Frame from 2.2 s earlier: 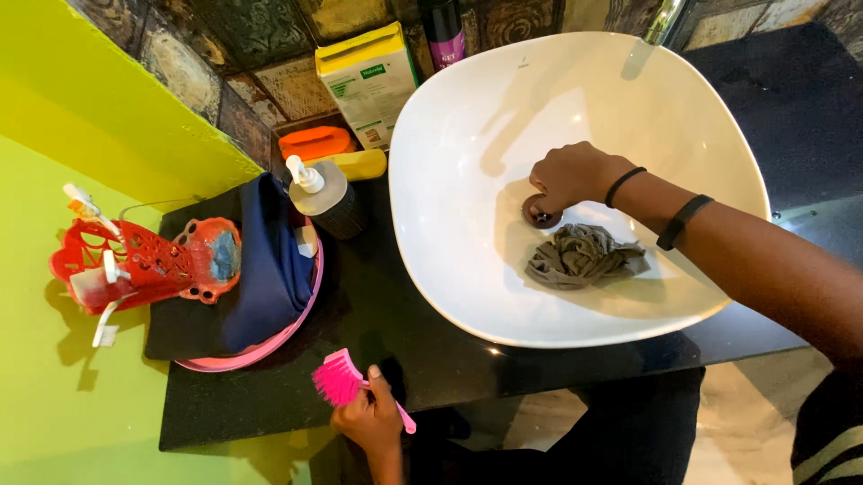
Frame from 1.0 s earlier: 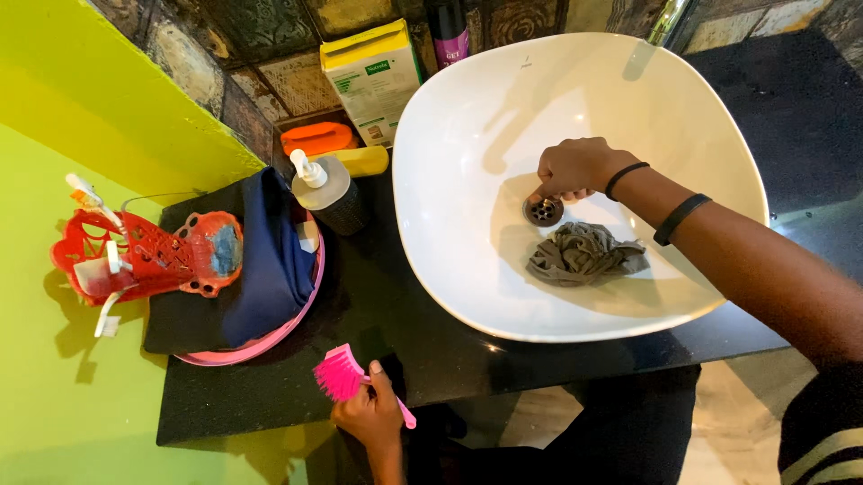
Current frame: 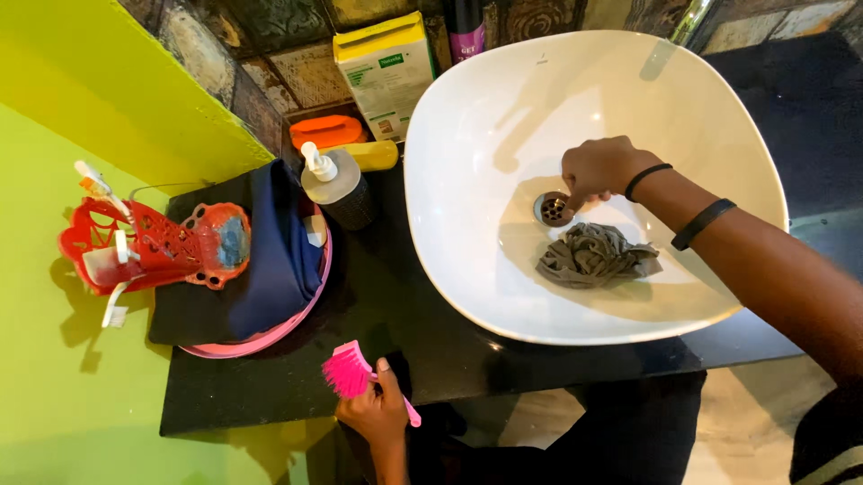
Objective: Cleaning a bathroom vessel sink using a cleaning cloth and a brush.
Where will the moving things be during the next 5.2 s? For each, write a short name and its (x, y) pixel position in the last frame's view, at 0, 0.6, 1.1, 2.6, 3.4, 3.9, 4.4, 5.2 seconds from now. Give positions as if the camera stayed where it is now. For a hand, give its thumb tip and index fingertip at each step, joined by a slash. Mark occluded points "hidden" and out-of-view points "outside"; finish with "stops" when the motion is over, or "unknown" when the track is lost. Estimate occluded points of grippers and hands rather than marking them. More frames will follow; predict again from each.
crumpled grey-brown cloth: (592, 256) (592, 256) (592, 256) (608, 196) (554, 187) (544, 192) (550, 187) (553, 186)
right hand: (568, 224)/(592, 200) (560, 198)/(588, 181) (585, 224)/(579, 226) (580, 184)/(585, 173) (581, 208)/(587, 200) (542, 218)/(557, 202) (573, 238)/(566, 198) (547, 229)/(568, 202)

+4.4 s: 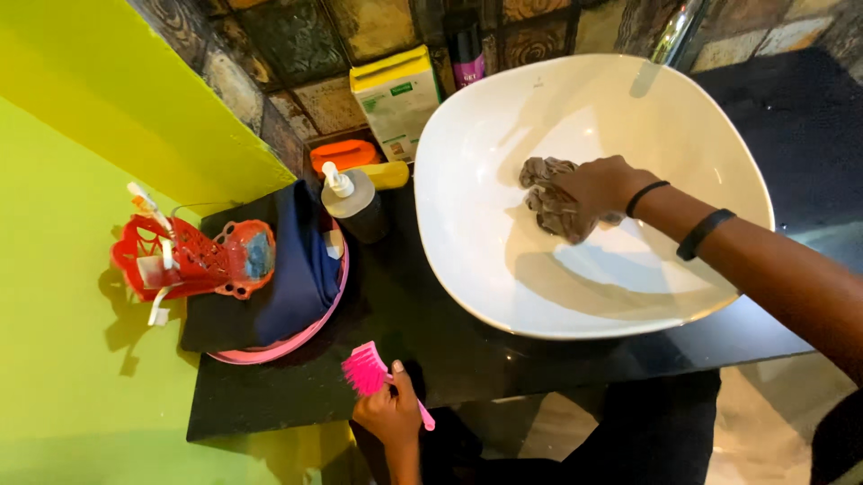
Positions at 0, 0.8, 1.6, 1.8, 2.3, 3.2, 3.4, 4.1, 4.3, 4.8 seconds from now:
crumpled grey-brown cloth: (556, 197) (559, 196) (573, 192) (580, 194) (574, 199) (573, 202) (569, 198) (576, 194) stops
right hand: (579, 245)/(572, 207) (554, 236)/(574, 211) (558, 213)/(583, 194) (575, 222)/(593, 200) (555, 240)/(596, 214) (565, 242)/(589, 215) (549, 234)/(586, 201) (570, 239)/(594, 201) (557, 240)/(599, 213) (564, 219)/(581, 191)

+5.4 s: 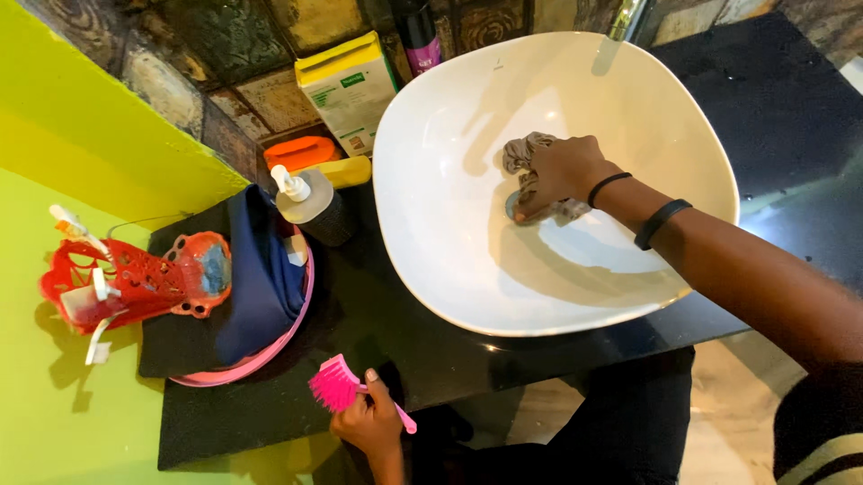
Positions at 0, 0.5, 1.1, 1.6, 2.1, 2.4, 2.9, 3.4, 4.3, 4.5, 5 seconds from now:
right hand: (523, 223)/(552, 188) (529, 204)/(555, 188) (515, 215)/(553, 189) (523, 196)/(553, 182) (539, 222)/(560, 196) (521, 219)/(565, 191) (521, 197)/(553, 186) (529, 225)/(558, 196) (535, 196)/(553, 167) (542, 218)/(560, 181) (511, 218)/(549, 189)

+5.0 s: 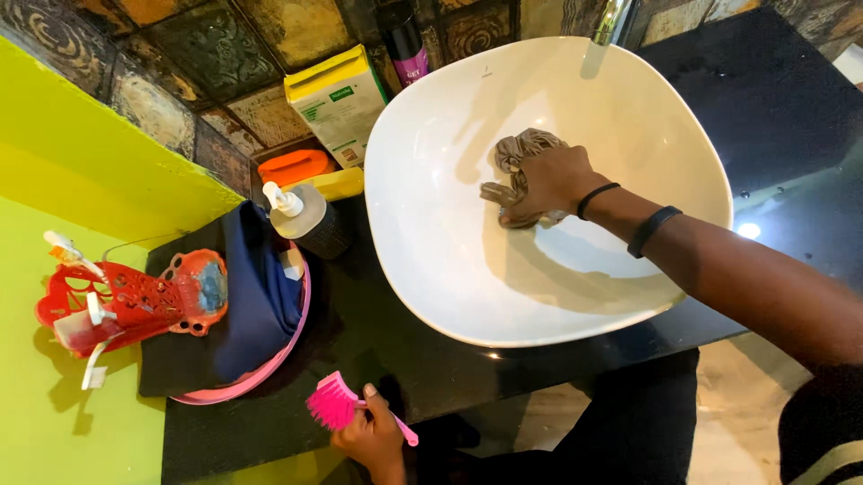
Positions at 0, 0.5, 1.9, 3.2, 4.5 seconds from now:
pink scrub brush: (351, 403) (353, 401) (349, 402) (333, 400) (501, 89)
left hand: (369, 385)/(379, 402) (369, 386)/(377, 409) (366, 386)/(378, 402) (355, 383)/(378, 396) (481, 106)/(466, 117)
right hand: (508, 224)/(545, 195) (529, 209)/(549, 183) (534, 205)/(550, 174) (535, 225)/(533, 177) (520, 229)/(518, 179)

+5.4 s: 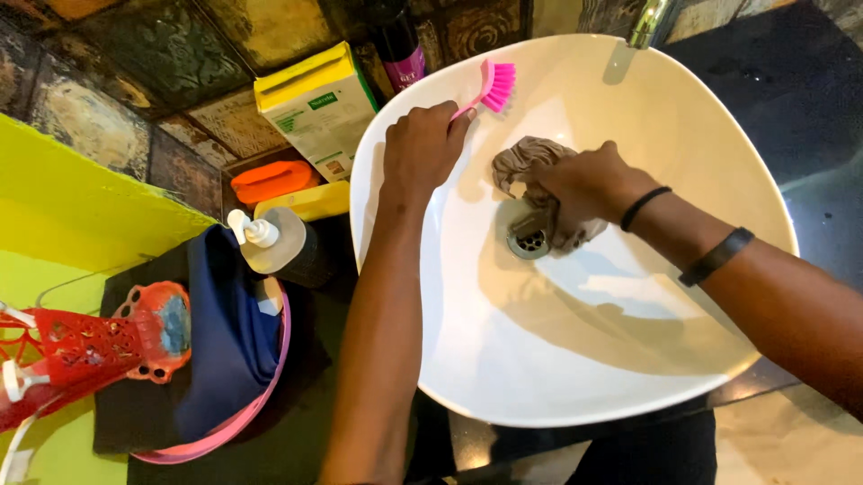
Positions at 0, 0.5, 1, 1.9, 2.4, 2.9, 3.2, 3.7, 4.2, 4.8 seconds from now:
crumpled grey-brown cloth: (542, 190) (519, 196) (532, 196) (530, 194) (520, 200) (522, 194) (535, 199) (532, 199) (516, 199) (530, 203)
right hand: (561, 245)/(534, 185) (511, 251)/(519, 199) (554, 233)/(535, 189) (539, 223)/(519, 183) (527, 250)/(527, 207) (516, 232)/(513, 190) (546, 218)/(529, 190) (546, 253)/(521, 190) (516, 246)/(508, 198) (550, 262)/(545, 215)

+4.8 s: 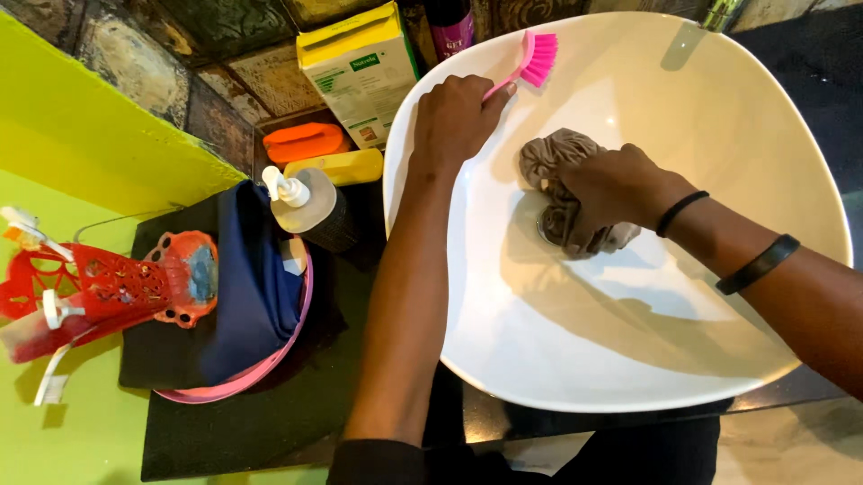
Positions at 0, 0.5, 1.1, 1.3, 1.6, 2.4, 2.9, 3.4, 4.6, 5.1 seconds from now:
crumpled grey-brown cloth: (566, 189) (557, 187) (553, 185) (568, 185) (555, 190) (558, 187) (551, 185) (551, 187) (538, 182) (553, 178)
pink scrub brush: (525, 66) (524, 82) (526, 86) (526, 88) (523, 86) (525, 90) stops
left hand: (512, 87)/(483, 109) (509, 101)/(483, 117) (508, 107)/(482, 120) stops
right hand: (580, 252)/(580, 203) (558, 238)/(559, 198) (557, 223)/(551, 181) (583, 215)/(595, 178) (556, 248)/(550, 185) (580, 236)/(560, 177) (566, 217)/(559, 172) (561, 249)/(548, 176) (549, 234)/(555, 162) (579, 215)/(569, 156)

